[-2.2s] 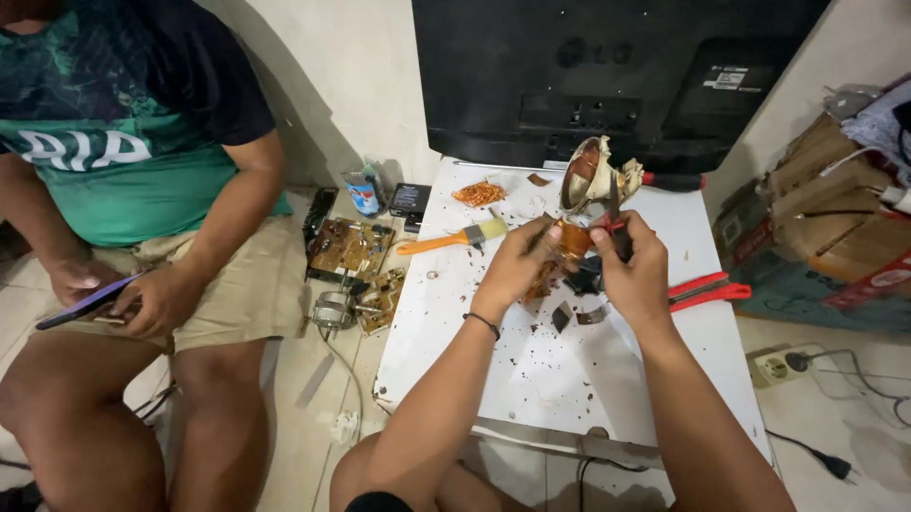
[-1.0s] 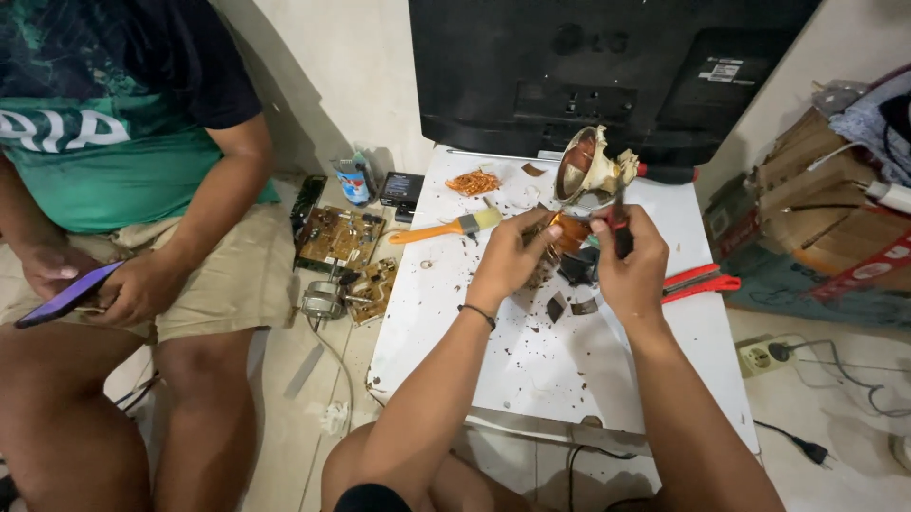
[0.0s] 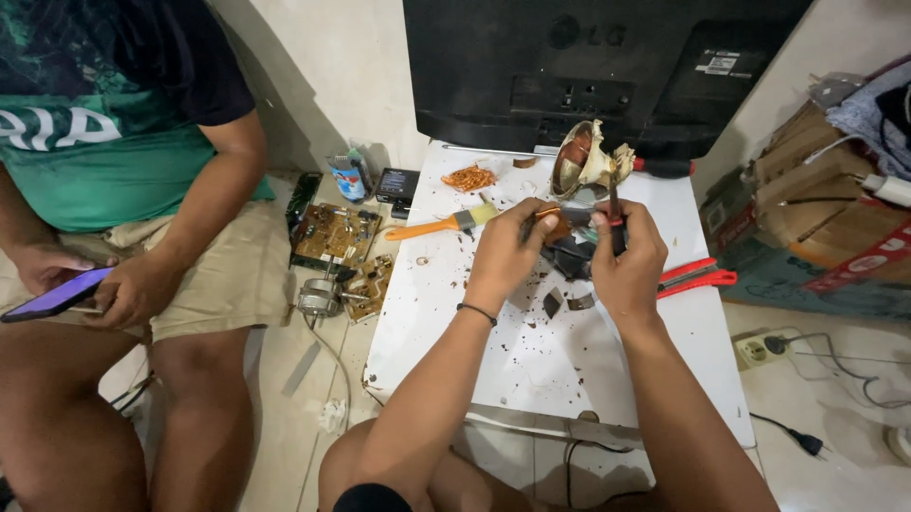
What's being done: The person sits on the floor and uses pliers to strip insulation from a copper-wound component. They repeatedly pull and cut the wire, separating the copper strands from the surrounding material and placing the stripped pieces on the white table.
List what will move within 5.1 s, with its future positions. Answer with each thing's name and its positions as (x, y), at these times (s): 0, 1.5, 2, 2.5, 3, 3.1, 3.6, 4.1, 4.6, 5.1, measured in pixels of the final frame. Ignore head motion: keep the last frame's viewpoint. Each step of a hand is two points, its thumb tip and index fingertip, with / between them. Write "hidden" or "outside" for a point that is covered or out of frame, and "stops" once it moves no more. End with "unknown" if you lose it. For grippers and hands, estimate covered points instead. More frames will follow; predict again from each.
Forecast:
red and black pliers: (615, 218) (654, 211) (591, 230) (583, 230) (571, 246) (575, 266) stops
copper-wound ferrite piece: (561, 219) (543, 226) (521, 205) (516, 203) (536, 221) (538, 219) (551, 228) (560, 236) (548, 222) (550, 233)
left hand: (553, 217)/(553, 215) (545, 215)/(545, 216) (539, 203)/(528, 196) (527, 192)/(526, 194) (557, 221)/(548, 206) (555, 220)/(548, 209) (562, 244)/(558, 221) (560, 246)/(561, 230) (560, 241)/(540, 221) (565, 249)/(552, 219)
right hand: (596, 210)/(603, 209) (642, 197)/(644, 193) (586, 239)/(591, 234) (577, 236)/(595, 233) (554, 258)/(583, 235) (590, 236)/(600, 214) (563, 229)/(562, 224) (576, 230)/(569, 226) (566, 220)/(567, 215) (567, 226)/(571, 217)

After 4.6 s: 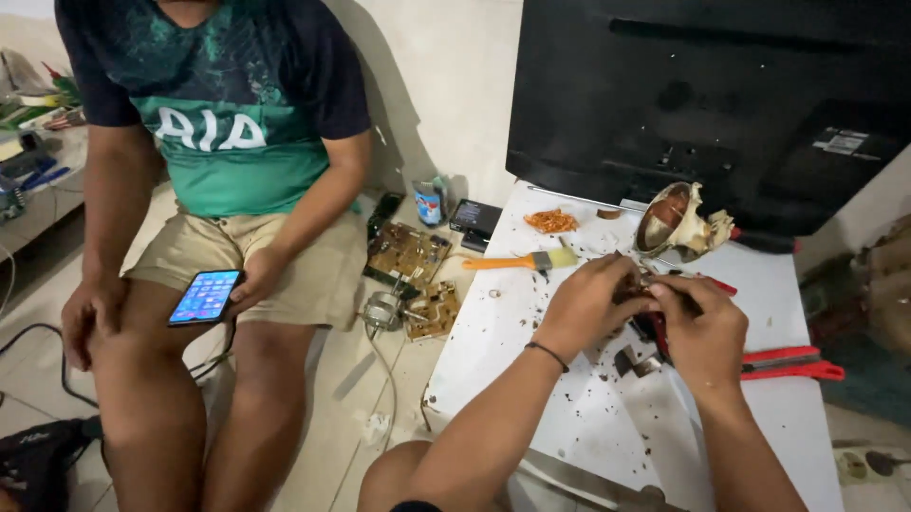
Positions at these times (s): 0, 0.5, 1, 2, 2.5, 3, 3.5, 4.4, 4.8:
copper-wound ferrite piece: (639, 286) (641, 297) (639, 286) (638, 287) (649, 298) (618, 280) (606, 276) (631, 296) (633, 303)
left hand: (652, 307)/(633, 283) (656, 317)/(646, 284) (663, 311)/(649, 284) (659, 306)/(646, 272) (661, 307)/(656, 301) (632, 283)/(631, 273) (618, 273)/(617, 265) (637, 322)/(637, 289) (631, 332)/(632, 299)
right hand: (659, 287)/(660, 282) (658, 293)/(664, 286) (666, 289)/(669, 284) (667, 292)/(663, 290) (671, 290)/(674, 286) (667, 303)/(668, 296) (598, 321)/(618, 292) (653, 296)/(656, 306) (638, 304)/(647, 308)

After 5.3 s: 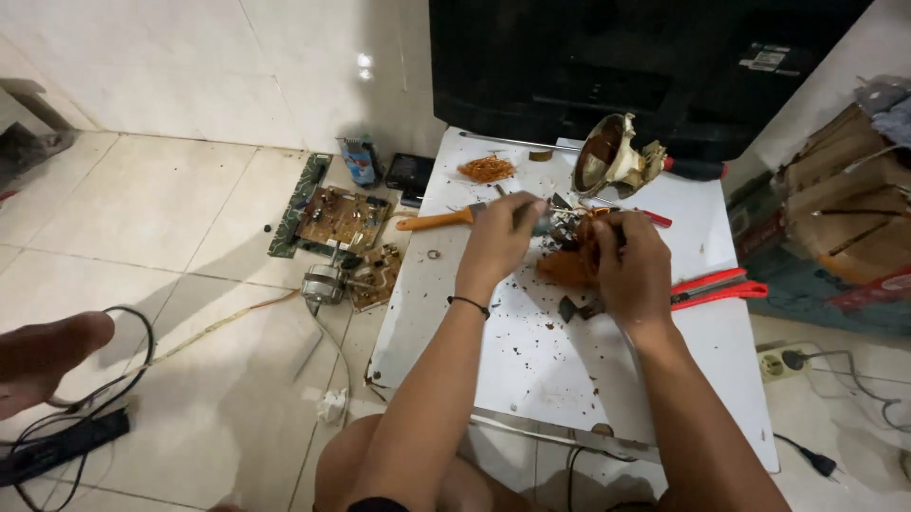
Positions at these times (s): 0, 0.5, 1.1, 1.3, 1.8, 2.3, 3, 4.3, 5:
copper-wound ferrite piece: (598, 228) (574, 223) (572, 218) (567, 225) (573, 215) (575, 215) (578, 220) stops
left hand: (539, 203)/(542, 207) (582, 225)/(570, 220) (569, 219)/(565, 209) (571, 237)/(564, 217) (564, 233)/(558, 209) (566, 226)/(569, 207) (568, 228)/(573, 215) (577, 227)/(575, 217) (577, 235)/(576, 225)
right hand: (595, 222)/(600, 227) (582, 230)/(583, 231) (584, 227)/(592, 221) (577, 235)/(581, 228) (574, 240)/(583, 219) (572, 234)/(579, 223) (578, 227)/(583, 227) (587, 232)/(592, 226) (581, 230)/(585, 229)

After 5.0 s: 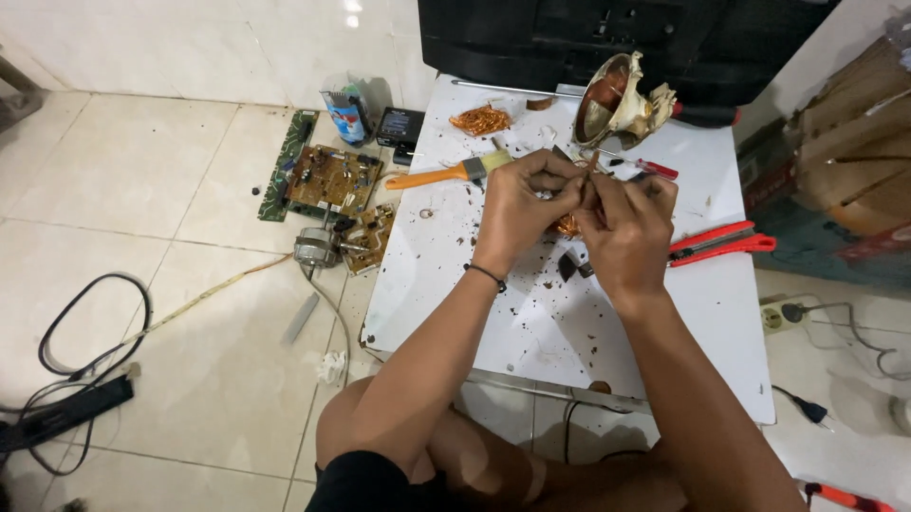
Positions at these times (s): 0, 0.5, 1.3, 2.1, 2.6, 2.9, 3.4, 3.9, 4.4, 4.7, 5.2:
left hand: (582, 187)/(581, 176) (580, 180)/(580, 169) (582, 186)/(587, 178) (580, 199)/(580, 182) (591, 175)/(577, 185) (576, 173)/(581, 180) (590, 179)/(594, 176) (597, 179)/(592, 180) (593, 183)/(592, 197) (593, 186)/(589, 192) (588, 182)/(587, 189)
right hand: (585, 181)/(590, 181) (590, 182)/(598, 177) (602, 180)/(599, 179) (597, 187)/(600, 174) (601, 174)/(601, 173) (581, 180)/(594, 173) (604, 173)/(607, 170) (605, 166)/(606, 166) (606, 173)/(602, 174) (607, 174)/(600, 176) (590, 178)/(598, 174)

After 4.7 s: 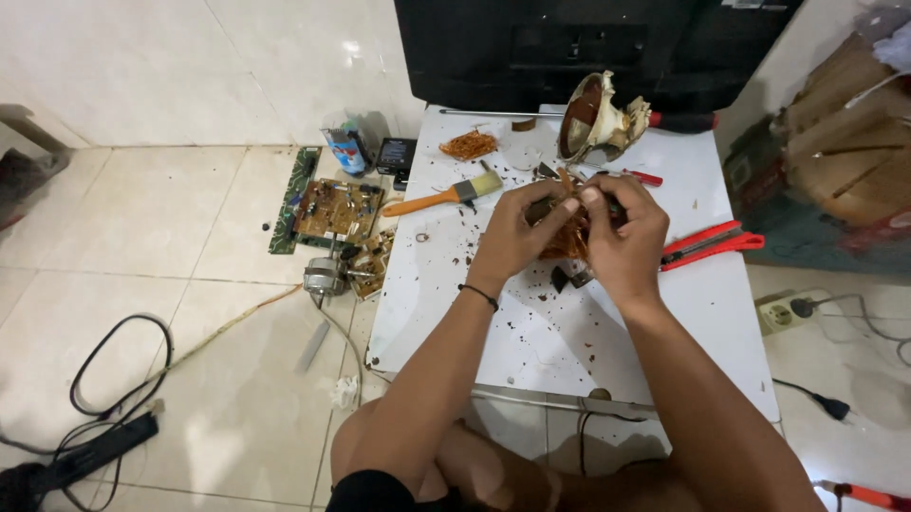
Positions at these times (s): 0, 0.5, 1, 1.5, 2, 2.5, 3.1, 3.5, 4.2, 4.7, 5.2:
copper-wound ferrite piece: (568, 192) (566, 189) (574, 193) (572, 189) (550, 169) (563, 172) (563, 173) (566, 180) (566, 181) (567, 182) (561, 178)
left hand: (575, 202)/(572, 208) (569, 199)/(569, 205) (578, 209)/(577, 218) (582, 204)/(567, 215) (543, 179)/(545, 198) (564, 186)/(560, 198) (562, 191)/(560, 202) (567, 190)/(565, 203) (562, 193)/(562, 200) (567, 196)/(568, 201) (563, 193)/(558, 203)
right hand: (587, 190)/(581, 192) (572, 195)/(580, 190) (599, 188)/(589, 188) (588, 190)/(583, 192) (587, 190)/(585, 187) (571, 196)/(571, 191) (575, 195)/(570, 191) (567, 202)/(575, 196) (579, 199)/(579, 195) stops

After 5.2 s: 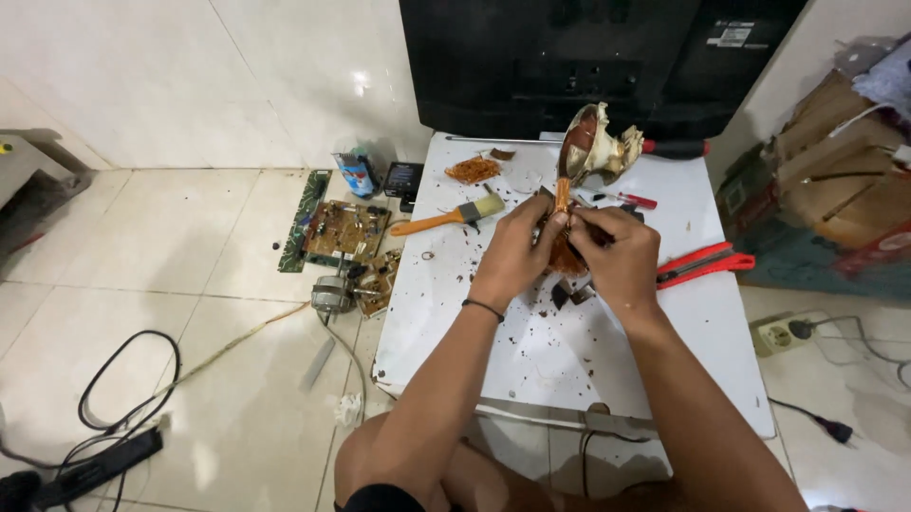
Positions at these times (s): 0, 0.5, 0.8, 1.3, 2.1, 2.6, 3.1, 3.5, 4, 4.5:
copper-wound ferrite piece: (561, 199) (565, 200) (562, 201) (561, 201) (566, 205) (537, 208) (544, 208) (555, 211) (533, 209) (517, 205)
left hand: (562, 213)/(558, 222) (564, 210)/(558, 228) (565, 212)/(562, 224) (563, 216)/(557, 228) (566, 214)/(560, 220) (549, 198)/(538, 233) (559, 202)/(550, 223) (564, 207)/(564, 206) (542, 200)/(544, 192) (533, 198)/(533, 193)
right hand: (575, 219)/(573, 214) (567, 223)/(571, 214) (574, 223)/(577, 213) (568, 225)/(576, 214) (580, 214)/(577, 212) (557, 227)/(553, 221) (562, 222)/(560, 218) (575, 213)/(578, 209) (589, 219)/(585, 212) (711, 294)/(679, 241)

